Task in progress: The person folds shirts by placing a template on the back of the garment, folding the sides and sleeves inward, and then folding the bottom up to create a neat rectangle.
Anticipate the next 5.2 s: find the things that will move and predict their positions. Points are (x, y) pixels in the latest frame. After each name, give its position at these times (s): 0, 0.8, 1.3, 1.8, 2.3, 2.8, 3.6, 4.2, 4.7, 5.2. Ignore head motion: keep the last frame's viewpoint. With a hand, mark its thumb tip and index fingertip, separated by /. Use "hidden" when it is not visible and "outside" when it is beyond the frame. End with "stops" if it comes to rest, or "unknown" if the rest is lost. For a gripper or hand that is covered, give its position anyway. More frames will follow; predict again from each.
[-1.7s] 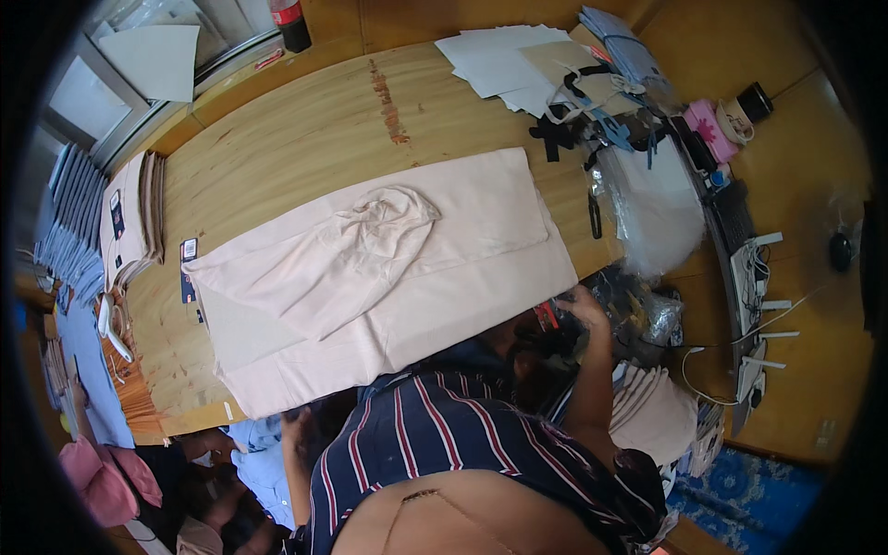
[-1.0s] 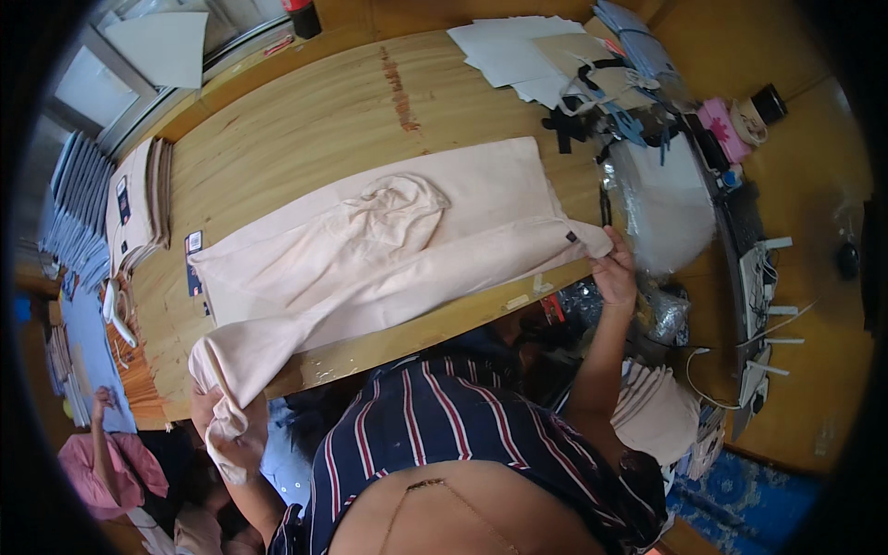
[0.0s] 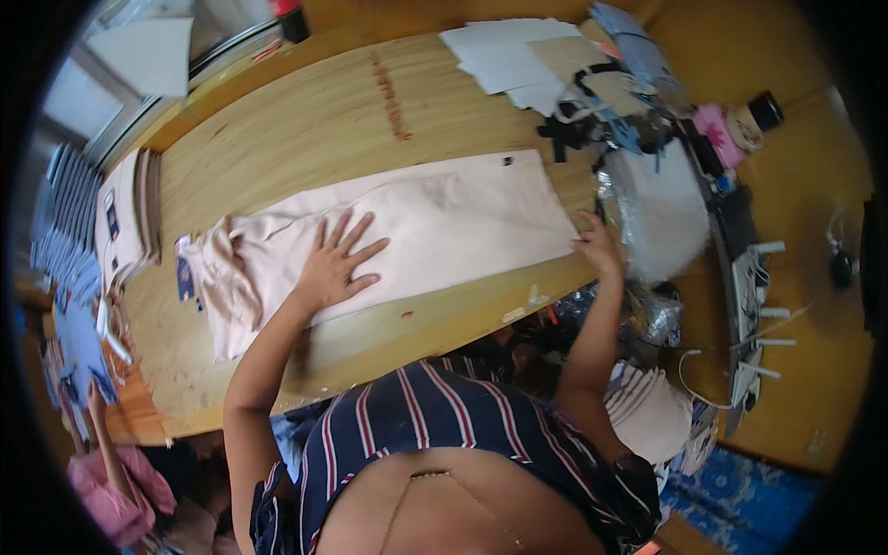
pale pink shirt: (388, 243) (353, 284) (340, 272) (319, 303) (351, 285) (361, 272) (345, 277) (317, 287) (313, 291) (303, 295)
left hand: (377, 280)/(382, 240) (257, 381)/(245, 376) (259, 364)/(248, 365) (243, 374)/(223, 363) (243, 374)/(223, 357) (297, 308)/(286, 278) (415, 265)/(412, 224) (340, 213)/(370, 214) (433, 289)/(408, 245) (459, 290)/(455, 258)
right hand: (569, 237)/(577, 214) (301, 349)/(281, 353) (296, 112)/(308, 111) (283, 91)/(278, 91) (488, 225)/(481, 231) (541, 236)/(562, 218) (523, 236)/(554, 224) (414, 288)/(391, 275) (442, 267)/(424, 252) (432, 203)/(394, 199)

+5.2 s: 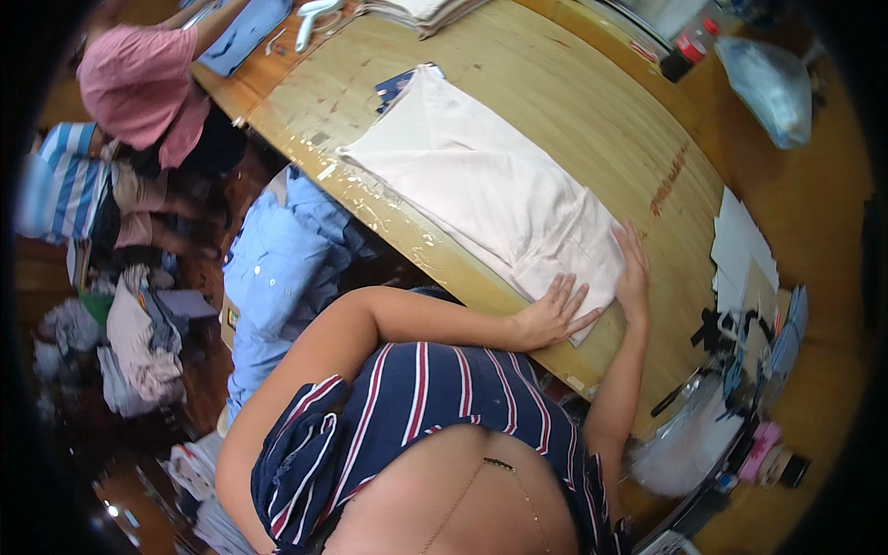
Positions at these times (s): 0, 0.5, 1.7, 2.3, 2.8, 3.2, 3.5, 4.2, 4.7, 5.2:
pale pink shirt: (486, 194) (520, 228) (526, 248) (530, 250) (532, 253) (614, 202) (554, 240) (555, 239) (560, 240) (546, 223)
left hand: (570, 327)/(596, 308) (521, 255)/(528, 242) (496, 152)/(501, 151) (510, 161)/(495, 153) (518, 159)/(501, 146) (520, 161)/(522, 154) (462, 277)/(471, 264) (495, 241)/(505, 201) (475, 250)/(461, 209) (472, 230)/(459, 201)
right hand: (622, 263)/(612, 231) (668, 236)/(662, 225) (608, 216)/(606, 207) (587, 210)/(598, 214) (593, 199)/(614, 193) (651, 268)/(660, 251) (577, 338)/(570, 324) (593, 276)/(583, 260) (623, 220)/(631, 218) (563, 288)/(554, 275)

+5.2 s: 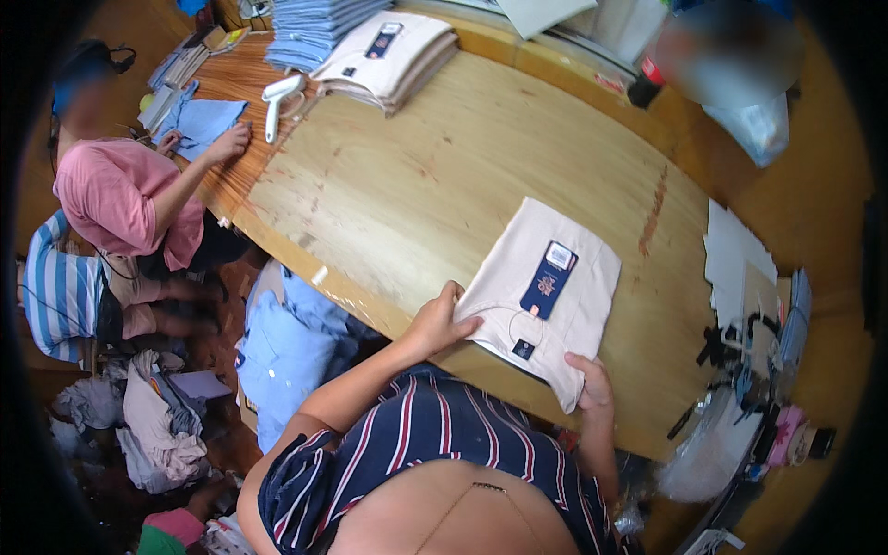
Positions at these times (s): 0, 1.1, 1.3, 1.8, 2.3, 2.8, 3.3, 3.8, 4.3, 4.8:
pale pink shirt: (544, 294) (407, 55) (385, 47) stops
pale pink shirt: hidden hidden outside outside outside outside outside outside (587, 539) (550, 260)
left hand: (474, 314)/(457, 286) (405, 43)/(407, 33) (412, 33)/(414, 22) (611, 319)/(637, 293) (576, 532)/(602, 527) (537, 542)/(571, 551) (547, 550)/outside (549, 173)/(555, 120) (400, 23)/outside (560, 316)/(588, 291)
right hand: (566, 352)/(557, 337) (455, 175)/(470, 144) (577, 379)/(597, 368) outside (399, 553)/(397, 551) outside (554, 531)/(573, 524) (627, 538)/(640, 533) (719, 553)/(732, 542) unknown

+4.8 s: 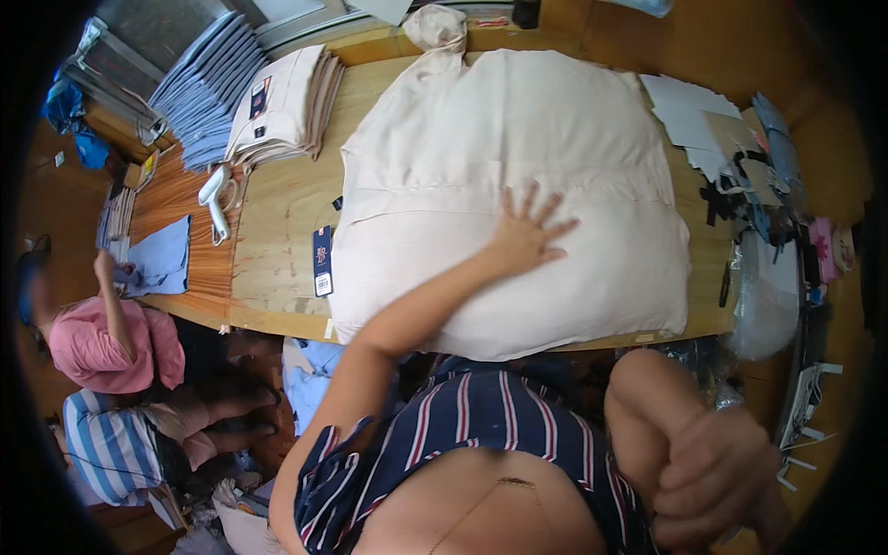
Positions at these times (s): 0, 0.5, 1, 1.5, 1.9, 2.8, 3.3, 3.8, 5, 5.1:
pale pink shirt: (506, 201) (525, 193) (538, 206) (528, 218) (535, 207) (598, 207) (596, 221) (523, 255) (541, 265) (553, 272)
left hand: (558, 249)/(570, 213) (630, 260)/(637, 231) (430, 239)/(423, 225) (439, 241)/(437, 236) (458, 244)/(455, 236) (442, 241)/(442, 234) (416, 227)/(415, 219) (419, 224)/(413, 210) (480, 262)/(462, 252) (469, 295)/(449, 278)

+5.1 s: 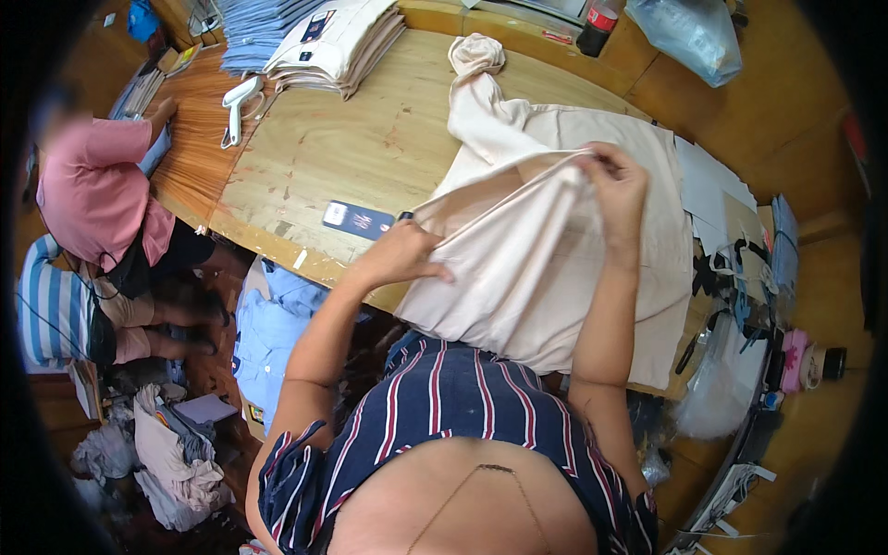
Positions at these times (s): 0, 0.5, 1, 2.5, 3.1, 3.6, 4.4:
pale pink shirt: (548, 243) (552, 242) (554, 245) (519, 245) (523, 177) (591, 41) (522, 227)
left hand: (447, 271)/(433, 249) (412, 188)/(401, 184) (398, 193)/(390, 189) (398, 167)/(388, 152) outside (236, 15)/(236, 7) (355, 401)/(368, 394)
right hand: (572, 162)/(574, 155) (635, 181)/(638, 172) (643, 184)/(646, 177) (657, 249)/(676, 256) (802, 144)/(801, 137) (807, 295)/(803, 283) (658, 372)/(679, 347)

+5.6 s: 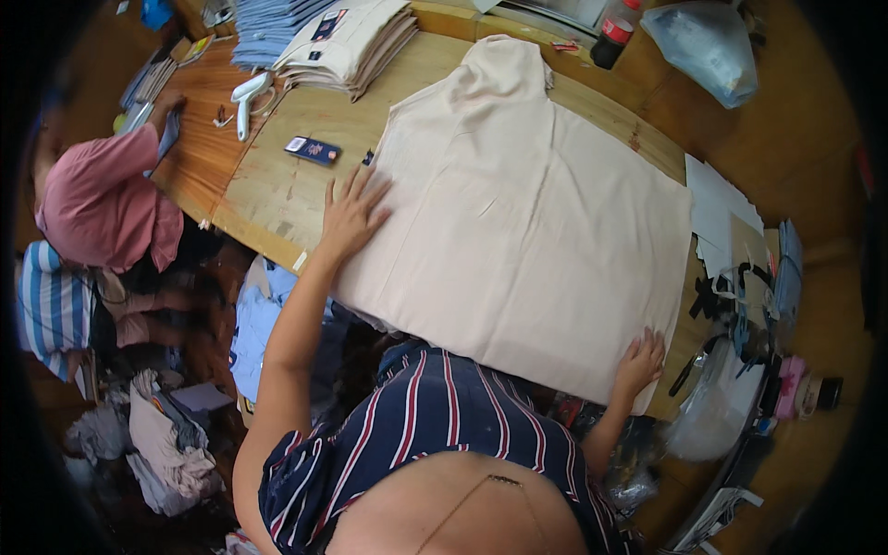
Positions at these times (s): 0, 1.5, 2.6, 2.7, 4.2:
pale pink shirt: (513, 236) (492, 225) (490, 229) (490, 229) (523, 220)
cardboard folding template: (749, 253) (763, 203) (452, 189) (438, 194) (419, 228)
left hand: (366, 198)/(358, 172) (387, 209)/(379, 182) (352, 147)/(353, 142) (352, 165)/(348, 153) (435, 89)/(422, 76)
right hand: (634, 335)/(646, 322) (774, 251)/(777, 251) (505, 254)/(508, 238) (495, 259)/(496, 242) (677, 193)/(679, 185)

